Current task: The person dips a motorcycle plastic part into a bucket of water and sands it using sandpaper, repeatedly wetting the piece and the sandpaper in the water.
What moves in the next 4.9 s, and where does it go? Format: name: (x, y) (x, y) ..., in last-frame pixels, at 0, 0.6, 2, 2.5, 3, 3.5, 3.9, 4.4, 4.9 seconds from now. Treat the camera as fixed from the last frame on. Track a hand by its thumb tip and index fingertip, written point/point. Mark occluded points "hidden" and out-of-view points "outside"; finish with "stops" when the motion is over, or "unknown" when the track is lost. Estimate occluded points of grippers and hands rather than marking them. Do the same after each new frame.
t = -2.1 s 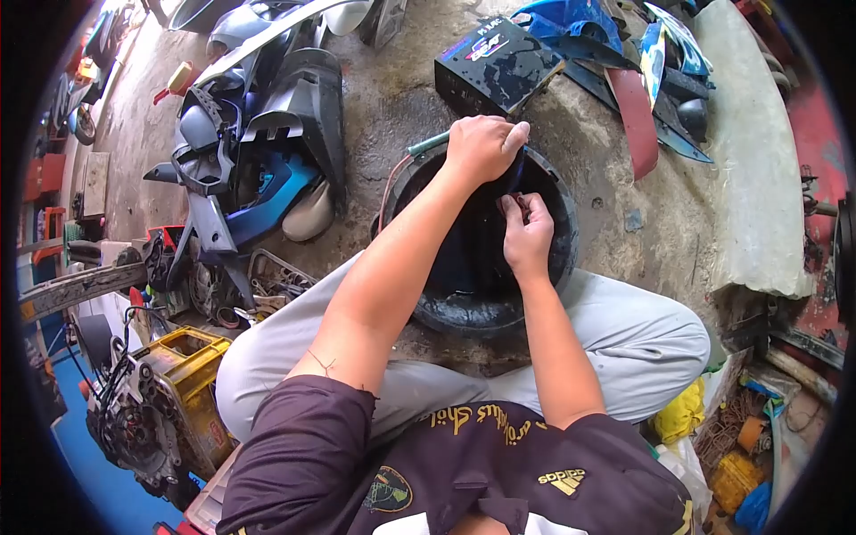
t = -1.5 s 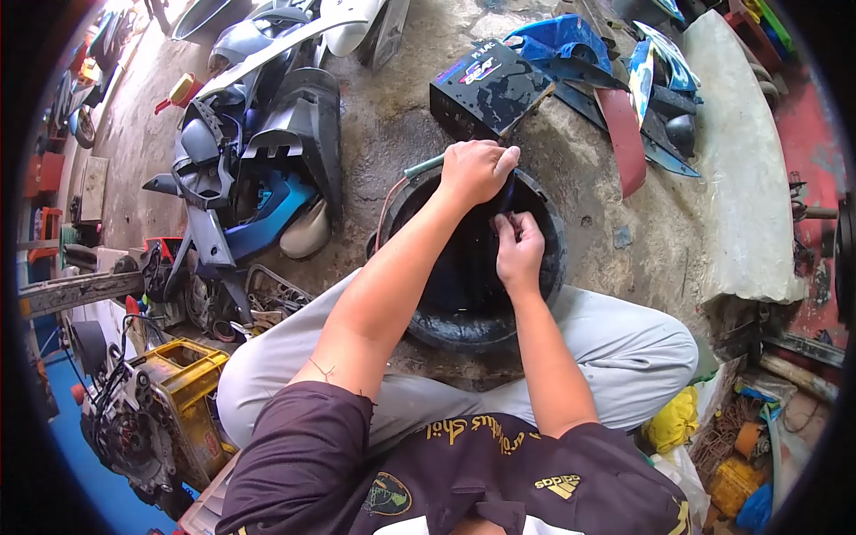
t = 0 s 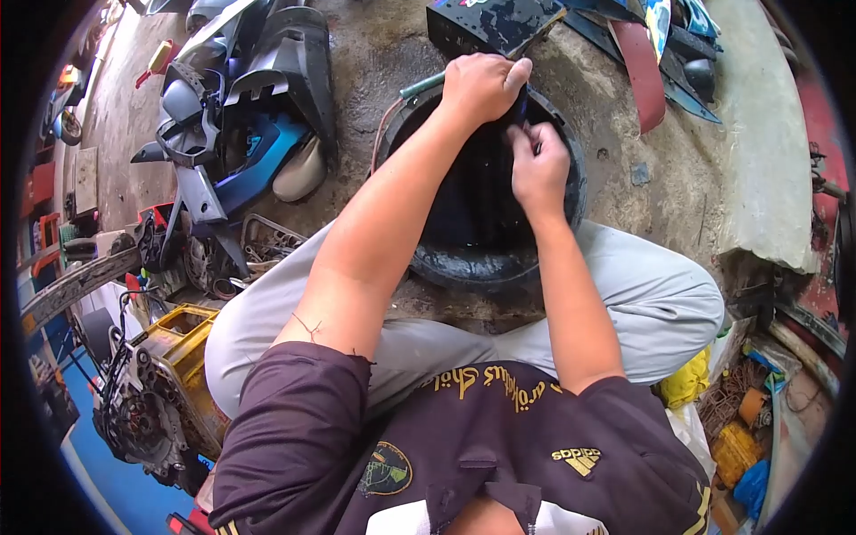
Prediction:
folded reddish sandpaper: (527, 134) (534, 121) (528, 128) (531, 131) (535, 110) (537, 112) (539, 115) (543, 127) (536, 118)
left hand: (529, 66)/(515, 80) (524, 66)/(513, 81) (522, 64)/(515, 78) (526, 66)/(518, 82) (523, 63)/(519, 79) (529, 66)/(514, 85) (521, 55)/(520, 75) (519, 81)/(523, 70) (499, 94)/(504, 102)
right hand: (512, 129)/(518, 140) (518, 117)/(522, 130) (510, 125)/(513, 138) (513, 125)/(516, 139) (518, 108)/(520, 120) (541, 132)/(540, 136) (522, 113)/(524, 113) (529, 127)/(526, 128) (522, 115)/(524, 119)

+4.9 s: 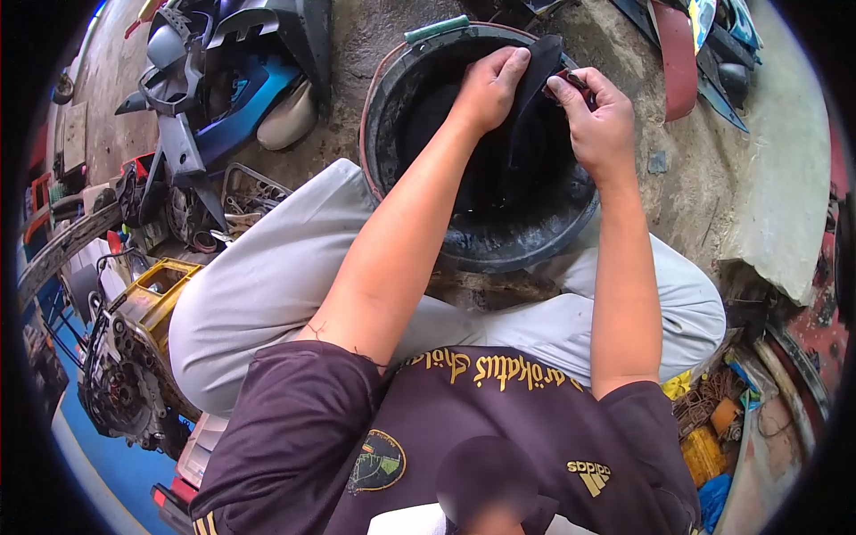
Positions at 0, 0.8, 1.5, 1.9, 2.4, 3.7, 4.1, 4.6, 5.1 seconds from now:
dark plastic motorcycle panel: (524, 110) (547, 127) (548, 129) (545, 132) (545, 132) (562, 121) (556, 120) stops
folded reddish sandpaper: (568, 86) (602, 118) (601, 122) (599, 126) (591, 136) (625, 111) (608, 116) (595, 120) (594, 118)
left hand: (526, 51)/(529, 61) (577, 72)/(567, 96) (582, 77)/(573, 99) (580, 84)/(573, 102) (583, 84)/(573, 102) (571, 127)/(573, 80) (563, 125)/(569, 83) (559, 120)/(564, 80) (554, 136)/(559, 80)
right hand: (553, 80)/(553, 84) (589, 116)/(588, 120) (592, 115)/(598, 124) (590, 118)/(596, 127) (582, 128)/(585, 136) (612, 103)/(610, 111) (604, 112)/(600, 112) (590, 113)/(591, 114) (589, 114)/(587, 114)

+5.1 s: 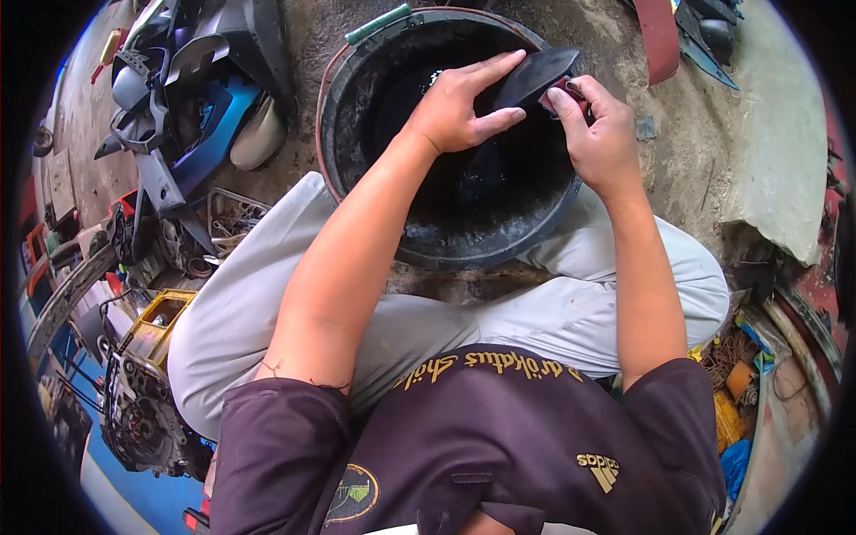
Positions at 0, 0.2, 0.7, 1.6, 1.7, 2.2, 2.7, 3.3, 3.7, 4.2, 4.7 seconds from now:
folded reddish sandpaper: (562, 95) (563, 91) (556, 99) (565, 90) (555, 97) (577, 83) (547, 103) (561, 87) (552, 91) (559, 85) (559, 84)
right hand: (555, 91)/(554, 91) (560, 80)/(559, 81) (549, 94)/(550, 95) (565, 83)/(564, 86) (550, 93)/(550, 95) (566, 79)/(564, 79) (539, 99)/(539, 98) (555, 85)/(550, 89) (544, 89)/(538, 87) (548, 82)/(541, 82) (552, 82)/(543, 84)

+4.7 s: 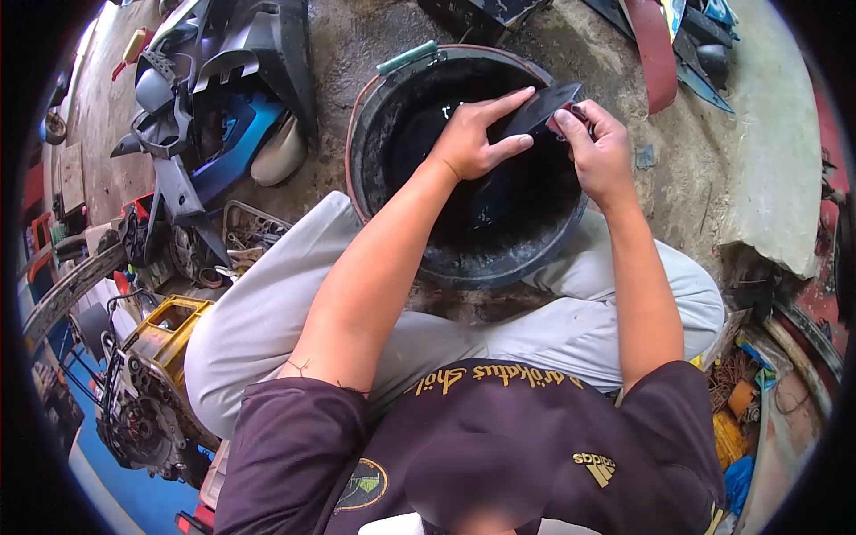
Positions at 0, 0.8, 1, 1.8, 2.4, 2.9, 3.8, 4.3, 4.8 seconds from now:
folded reddish sandpaper: (566, 119) (560, 125) (575, 114) (561, 129) (563, 129) (566, 125) (556, 140) (578, 121) (588, 116)
right hand: (559, 117)/(552, 119) (557, 120)/(550, 125) (563, 112)/(556, 118) (554, 125)/(545, 126) (559, 124)/(552, 127) (563, 123)/(556, 125) (557, 134)/(553, 135) (571, 117)/(568, 123) (577, 111)/(575, 119)

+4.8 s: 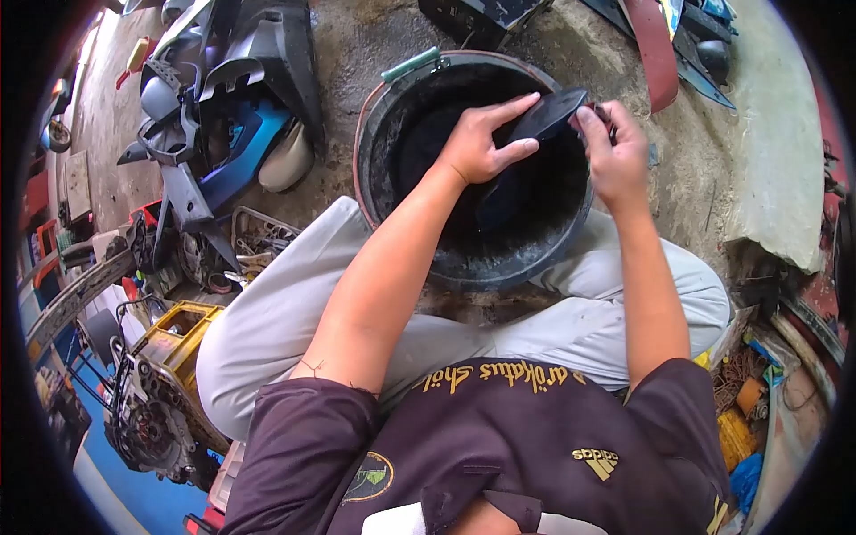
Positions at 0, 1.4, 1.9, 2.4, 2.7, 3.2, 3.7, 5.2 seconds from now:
folded reddish sandpaper: (590, 118) (568, 130) (572, 125) (570, 135) (572, 123) (582, 119) (586, 117) (592, 111)
right hand: (579, 113)/(577, 121) (563, 124)/(562, 130) (563, 121)/(559, 126) (562, 127)/(559, 138) (566, 116)/(562, 126) (575, 108)/(570, 119) (581, 105)/(575, 117) (579, 109)/(578, 120)

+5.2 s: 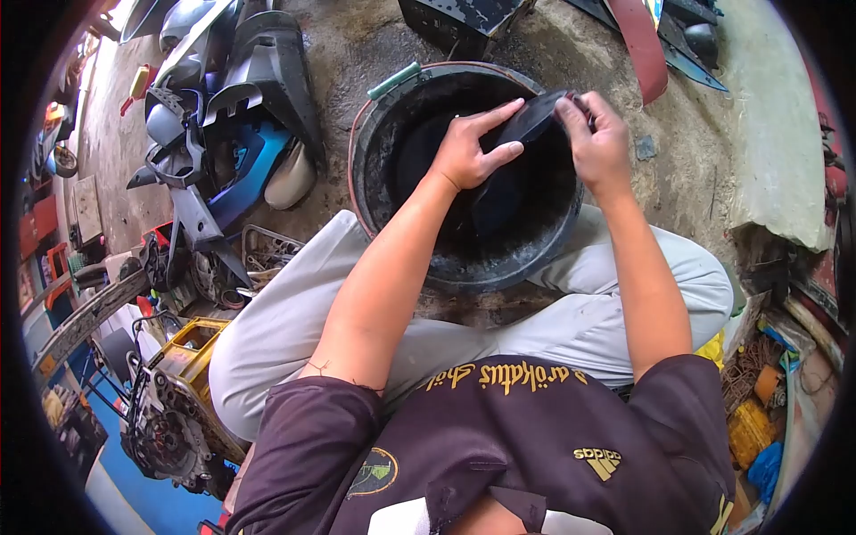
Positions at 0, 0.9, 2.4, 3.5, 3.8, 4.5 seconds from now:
folded reddish sandpaper: (570, 107) (554, 117) (565, 98) (578, 100) (571, 110) (567, 113)

